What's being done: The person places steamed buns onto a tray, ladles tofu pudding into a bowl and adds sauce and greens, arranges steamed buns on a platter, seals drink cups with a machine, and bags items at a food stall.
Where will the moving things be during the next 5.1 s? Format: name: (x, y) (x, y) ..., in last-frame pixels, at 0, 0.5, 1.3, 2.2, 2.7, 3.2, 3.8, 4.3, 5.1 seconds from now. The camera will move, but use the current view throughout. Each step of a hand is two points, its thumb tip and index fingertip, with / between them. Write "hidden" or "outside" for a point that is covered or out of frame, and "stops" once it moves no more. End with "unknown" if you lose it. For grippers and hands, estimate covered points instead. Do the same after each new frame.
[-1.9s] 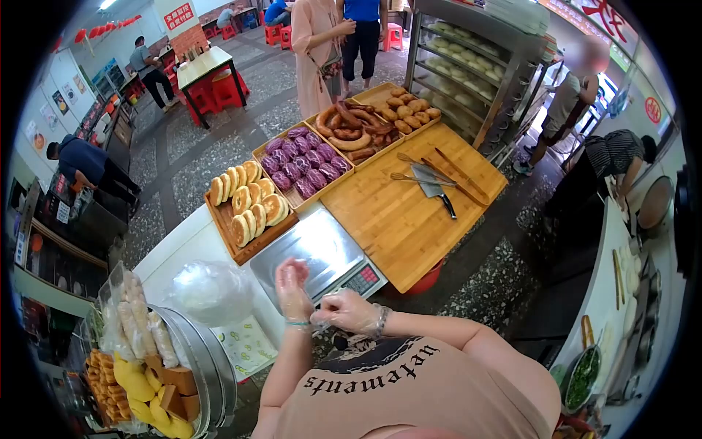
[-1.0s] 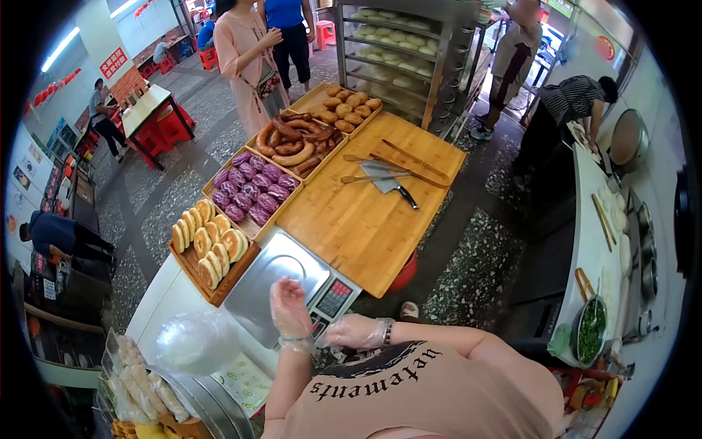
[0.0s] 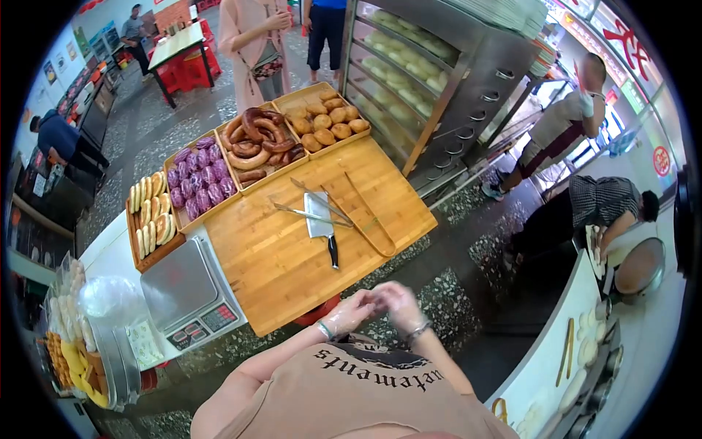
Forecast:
left hand: (373, 305)/(377, 300) (357, 243)/(357, 243) (394, 210)/(391, 211) (370, 208)/(373, 210) (379, 205)/(382, 207) (383, 200)/(386, 203) (389, 196)/(393, 198) (388, 192)/(391, 194) (393, 174)/(377, 166)
right hand: (381, 295)/(374, 294) (446, 132)/(458, 112) (425, 67)/(434, 59) (391, 107)/(393, 96) (396, 113)/(397, 97) (411, 95)/(421, 83) outside outside (484, 90)/(489, 88)

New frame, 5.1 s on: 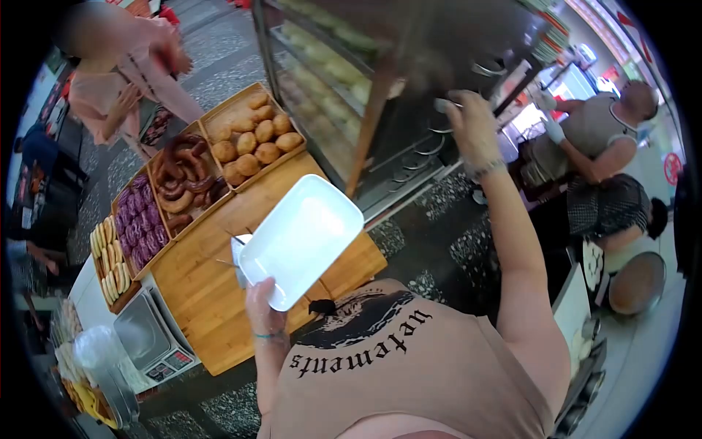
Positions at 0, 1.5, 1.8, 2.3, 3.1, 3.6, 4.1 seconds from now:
white rectangular tray: (301, 241) (367, 212) (365, 213) (371, 214) (335, 240) (337, 237) (282, 233)
white steamed bun: hidden (458, 135) (356, 220) (360, 220) (342, 264) (317, 259) (273, 259)
white steamed bun: hidden hidden (496, 146) (484, 157) (391, 166) (380, 221) (297, 202)
metal steamer drawer of buns: (439, 115) (487, 155) (487, 155) (487, 155) (487, 155) (487, 155) (454, 136)
left hand: (273, 280)/(263, 254) (313, 228)/(308, 213) (309, 233)/(312, 216) (306, 236)/(307, 219) (288, 257)/(290, 236) (276, 264)/(286, 240) (234, 278)/(239, 259)
right hand: (445, 105)/(457, 98) (450, 112)/(439, 114) (445, 112)/(450, 115) (487, 166)/(479, 138) (375, 261)/(324, 254) (395, 233)/(340, 211) (495, 187)/(518, 155)

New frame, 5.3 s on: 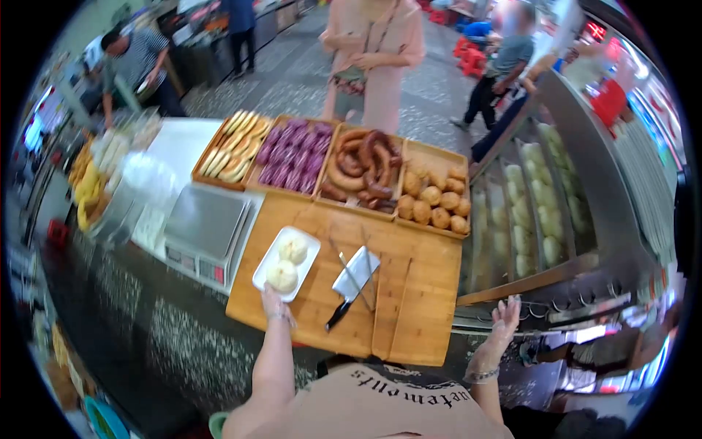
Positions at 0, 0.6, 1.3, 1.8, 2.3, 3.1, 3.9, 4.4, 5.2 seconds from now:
white rectangular tray: (286, 263) (263, 345) (139, 201) (210, 143) (183, 153) hidden hidden hidden hidden
white steamed bun: (282, 275) (248, 353) (137, 193) (212, 135) (184, 144) hidden hidden hidden hidden
white steamed bun: (293, 250) (283, 338) (144, 210) (208, 152) (183, 159) hidden hidden hidden hidden
small round steel pot lid: hidden hidden hidden hidden hidden hidden (39, 164) (52, 148) (58, 126)
left hand: (266, 281)/(271, 277) (223, 341)/(238, 337) (84, 257)/(93, 252) (94, 246)/(100, 247) (102, 232)/(107, 236) (53, 251)/(56, 251) (42, 221)/(43, 220) (42, 182)/(44, 182) (43, 164)/(45, 163)
right hand: (502, 316)/(518, 301) (295, 308)/(292, 302) (154, 203)/(154, 207) (209, 158)/(213, 162) (189, 155)/(192, 159) (42, 218)/(46, 217) (40, 217)/(41, 219) (56, 153)/(58, 151) (57, 132)/(58, 130)

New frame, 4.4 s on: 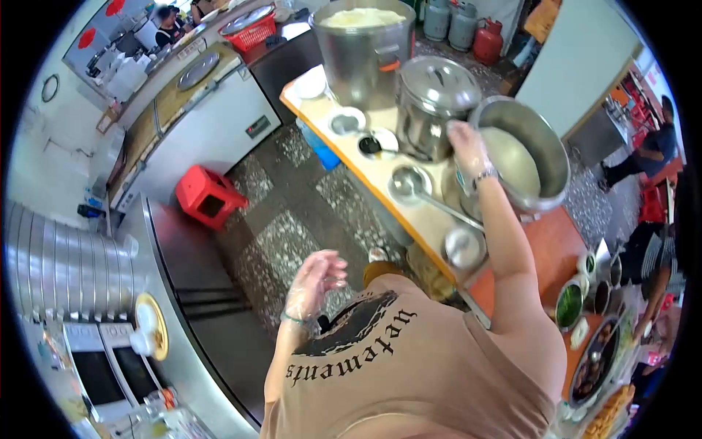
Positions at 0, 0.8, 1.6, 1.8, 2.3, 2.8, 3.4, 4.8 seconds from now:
small round steel pot lid: (439, 83) outside (166, 97) (165, 100) (174, 92) stops
white serving bowl: (310, 83) (310, 83) (310, 83) (310, 83) (310, 83) (304, 87) (291, 39) (298, 6)
wide shallow steel ladle: (346, 124) (346, 124) (346, 124) (346, 124) (346, 124) (363, 102) (395, 66) (358, 47)
left hand: (324, 259)/(335, 255) (231, 56)/(242, 59) (164, 116)/(167, 115) (165, 116)/(170, 116) (257, 83)/(259, 87) (298, 90)/(295, 93) (278, 42)/(281, 43) (283, 16)/(289, 18)
right hand: (451, 130)/(453, 126) outside (205, 83)/(204, 85) (229, 81)/(230, 86) (312, 99)/(318, 105) (361, 126)/(364, 132) (344, 58)/(348, 61) (368, 24)/(375, 26)

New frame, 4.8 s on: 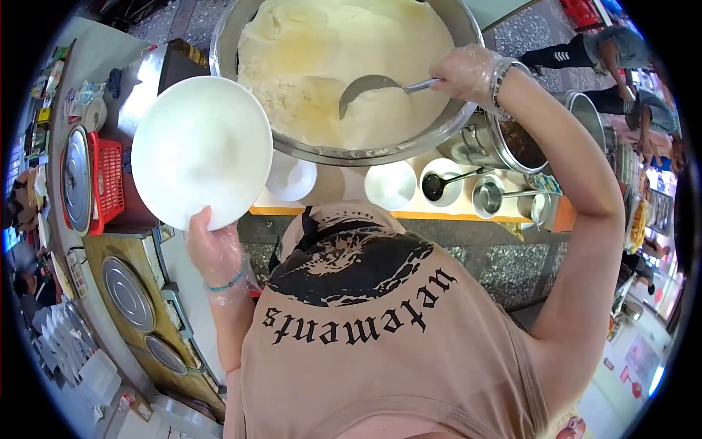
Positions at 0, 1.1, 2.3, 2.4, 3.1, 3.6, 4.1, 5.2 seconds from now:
white serving bowl: (202, 153) (290, 80) (275, 98) (275, 100) (242, 116) (288, 105) (261, 109) (244, 122)
wide shallow steel ladle: (371, 99) (319, 59) (404, 92) (403, 97) (343, 26) outside (350, 23) (319, 32)
left hand: (202, 208)/(203, 183) (224, 99)/(263, 80) (207, 140)/(231, 114) (206, 141)/(229, 115) (184, 158)/(212, 125) (224, 133)/(252, 107) (198, 152)/(224, 122) (188, 163)/(215, 128)
right hand: (438, 83)/(446, 78) (414, 21)/(422, 15) (460, 60)/(458, 59) (459, 65)/(456, 65) outside outside (427, 18)/(423, 16) outside

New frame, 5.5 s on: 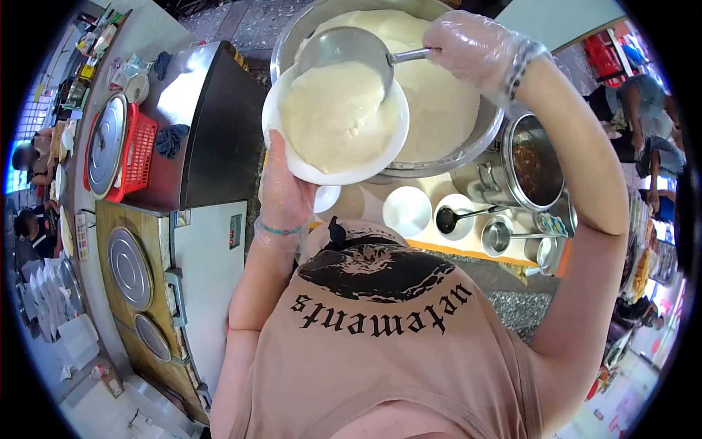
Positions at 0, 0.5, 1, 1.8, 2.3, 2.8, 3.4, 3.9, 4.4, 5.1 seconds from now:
white serving bowl: (336, 121) (354, 173) (377, 230) (493, 245) (498, 241) (505, 246) (508, 240) (520, 214) (530, 196) (537, 198)
wide shallow steel ladle: (344, 68) (502, 250) (427, 219) (499, 260) stops
black sauce ladle: (446, 219) (446, 219) (446, 219) (508, 229) (571, 190) (540, 181) (546, 202) (561, 182) (581, 200) (599, 202)
left hand: (271, 130)/(305, 110) (283, 182)/(310, 159) (333, 246)/(345, 219) (485, 276)/(478, 245) (483, 269)/(481, 237) (487, 270)/(486, 240) (487, 254)/(489, 231) (503, 216)/(504, 201) (515, 192)/(515, 184) (524, 192)/(523, 182)
right hand: (444, 62)/(448, 61) (526, 266)/(529, 258) (440, 235)/(440, 230) (531, 242)/(533, 237) (582, 238)/(580, 236) (550, 193)/(548, 187) (558, 211)/(558, 213) (574, 228)/(571, 222) (599, 248)/(592, 245) (587, 273)/(595, 257)

